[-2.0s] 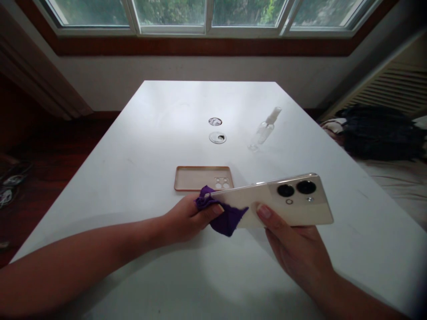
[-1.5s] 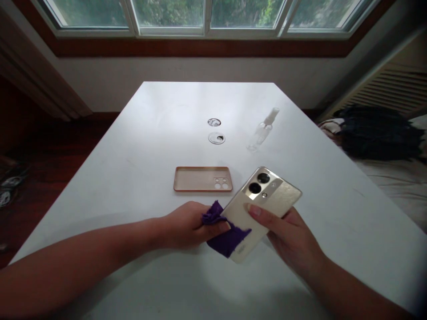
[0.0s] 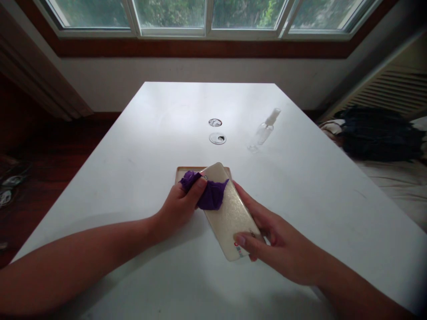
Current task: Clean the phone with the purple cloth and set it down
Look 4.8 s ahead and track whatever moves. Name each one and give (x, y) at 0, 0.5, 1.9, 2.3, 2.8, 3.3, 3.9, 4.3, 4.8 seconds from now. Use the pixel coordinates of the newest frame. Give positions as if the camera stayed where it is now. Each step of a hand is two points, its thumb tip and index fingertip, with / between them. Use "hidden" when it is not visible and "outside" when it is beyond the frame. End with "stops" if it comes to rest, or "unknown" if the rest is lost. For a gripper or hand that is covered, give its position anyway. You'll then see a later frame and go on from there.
gold smartphone: (228, 212) (235, 189) (236, 199) (234, 210) (234, 224) (229, 237) (217, 238) (224, 223) (222, 221)
purple cloth: (206, 191) (204, 192) (209, 198) (210, 205) (210, 224) (208, 238) (209, 229) (219, 215) (220, 211)
left hand: (208, 179)/(213, 183) (204, 180)/(201, 193) (209, 186)/(208, 201) (212, 188)/(213, 202) (220, 212)/(205, 224) (222, 228)/(200, 234) (216, 202)/(216, 223) (205, 176)/(232, 204) (205, 178)/(236, 229)
right hand: (235, 235)/(233, 184) (261, 189)/(263, 174) (248, 212)/(243, 182) (251, 217)/(236, 189) (252, 225)/(231, 200) (248, 234)/(226, 209) (241, 238)/(210, 211) (244, 224)/(225, 206) (242, 222)/(226, 203)

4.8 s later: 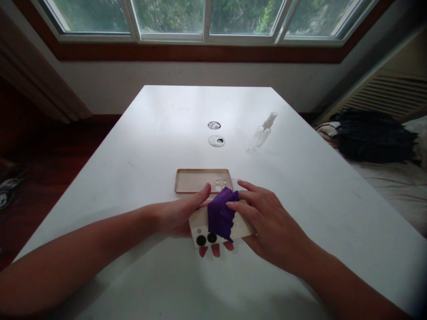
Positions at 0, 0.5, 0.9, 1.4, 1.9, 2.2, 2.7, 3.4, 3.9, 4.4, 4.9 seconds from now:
gold smartphone: (225, 223) (227, 226) (234, 227) (247, 213) (248, 202) (245, 201) (235, 212) (236, 206) (239, 208) (236, 211) (235, 205)
purple cloth: (222, 213) (216, 218) (246, 218) (283, 195) (275, 191) (273, 189) (263, 195) (250, 209) (250, 212) (256, 195) (248, 217)
left hand: (208, 182)/(238, 231) (208, 189)/(232, 240) (216, 187)/(246, 224) (232, 191)/(256, 211) (234, 193)/(254, 202) (244, 206)/(252, 202) (240, 205)/(239, 212) (238, 198)/(234, 208) (240, 199)/(238, 210) (235, 202)/(237, 211) (236, 192)/(236, 203)
right hand: (244, 224)/(229, 206) (232, 248)/(213, 218) (251, 218)/(238, 209) (281, 188)/(278, 175) (278, 181)/(270, 175) (274, 180)/(265, 174) (262, 186)/(254, 179) (250, 207)/(241, 204) (249, 209)/(239, 202) (256, 192)/(248, 186) (245, 214)/(236, 210)

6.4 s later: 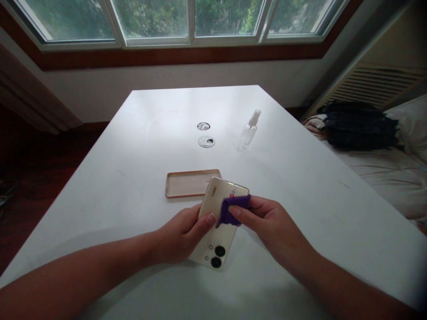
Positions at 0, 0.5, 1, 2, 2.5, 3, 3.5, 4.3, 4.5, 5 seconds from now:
gold smartphone: (220, 222) (219, 214) (223, 217) (220, 223) (220, 224) (216, 235) (215, 227) (213, 234) (211, 234) (229, 222)
purple cloth: (233, 211) (228, 224) (233, 221) (230, 222) (229, 232) (238, 202) (224, 228) (230, 207) (228, 210) (226, 236)
left hand: (216, 215)/(217, 225) (215, 204)/(216, 216) (224, 210)/(225, 220) (219, 213)/(217, 225) (222, 214)/(221, 225) (219, 228)/(218, 235) (213, 215)/(213, 227) (216, 228)/(217, 235) (212, 228)/(210, 237) (208, 232)/(205, 233)
right hand: (230, 207)/(224, 200) (225, 225)/(218, 213) (232, 215)/(223, 201) (225, 222)/(218, 212) (225, 227)/(218, 212) (236, 199)/(231, 193) (219, 227)/(212, 215) (229, 204)/(225, 197) (223, 215)/(220, 205) (223, 236)/(215, 228)

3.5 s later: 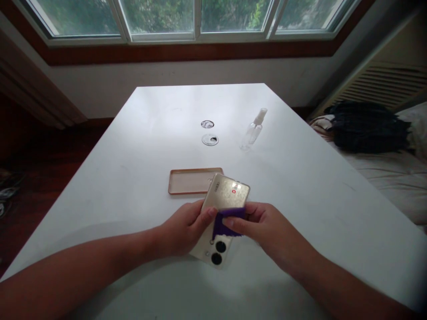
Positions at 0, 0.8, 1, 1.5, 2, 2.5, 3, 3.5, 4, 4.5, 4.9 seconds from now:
gold smartphone: (220, 220) (218, 228) (215, 227) (234, 216) (251, 233) (232, 224) (231, 222) (230, 221) (225, 209) (203, 201) (196, 200)
purple cloth: (229, 221) (235, 202) (233, 204) (231, 229) (252, 209) (236, 212) (237, 212) (247, 195) (249, 197) (229, 201) (238, 187)
left hand: (218, 208)/(217, 221) (221, 221)/(220, 229) (216, 222)/(214, 231) (212, 225)/(209, 227) (200, 192)/(214, 210) (216, 236)/(226, 254) (228, 257)/(216, 261) (229, 262)/(225, 261) (221, 247)/(232, 210) (208, 204)/(213, 189) (190, 191)/(215, 195)
right hand: (224, 220)/(217, 209) (234, 198)/(230, 192) (228, 209)/(225, 200) (228, 229)/(220, 221) (261, 226)/(244, 213) (248, 222)/(233, 218) (249, 220)/(234, 217) (259, 205)/(245, 196) (260, 205)/(243, 198) (241, 209)/(227, 201) (238, 196)/(235, 187)

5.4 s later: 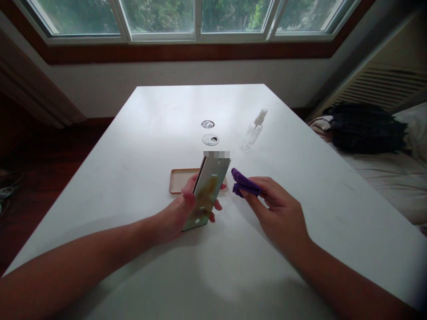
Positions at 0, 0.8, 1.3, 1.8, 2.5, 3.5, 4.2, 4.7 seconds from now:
gold smartphone: (206, 191) (208, 203) (208, 205) (211, 204) (215, 203) (223, 208) stops
purple cloth: (244, 184) (246, 183) (246, 180) (243, 191) (237, 198) (244, 196) (241, 200) (238, 202)
left hand: (186, 188)/(219, 181) (194, 177)/(224, 186) (195, 178)/(223, 193) (196, 179)/(222, 193) (200, 177)/(224, 195) (227, 206)/(228, 198) (228, 210)/(228, 204) (227, 210)/(228, 205)
right hand: (245, 191)/(241, 182) (243, 192)/(243, 177) (244, 189)/(246, 175) (247, 186)/(234, 179) (235, 195)/(227, 189) (240, 189)/(232, 189) (236, 194)/(231, 191) (233, 197)/(231, 193)

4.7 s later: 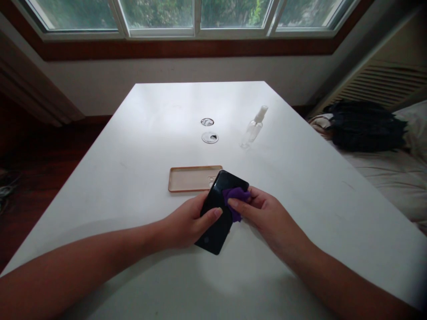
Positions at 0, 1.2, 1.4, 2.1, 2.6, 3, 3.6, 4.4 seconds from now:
gold smartphone: (222, 211) (227, 212) (228, 211) (225, 212) (219, 213) (209, 207) (195, 223) (211, 229)
purple cloth: (236, 202) (256, 193) (251, 197) (276, 172) (221, 193) (203, 211) (197, 205) (209, 212)
left hand: (224, 211)/(225, 205) (233, 212)/(233, 206) (231, 212)/(232, 204) (224, 198)/(230, 204) (209, 192)/(226, 206) (187, 184)/(218, 201) (178, 199)/(211, 214) (179, 195)/(227, 208)
right hand: (231, 198)/(229, 193) (256, 180)/(244, 198) (243, 190)/(237, 194) (268, 169)/(265, 172) (232, 203)/(223, 196) (214, 216)/(206, 210) (206, 213)/(189, 203) (225, 216)/(204, 205)

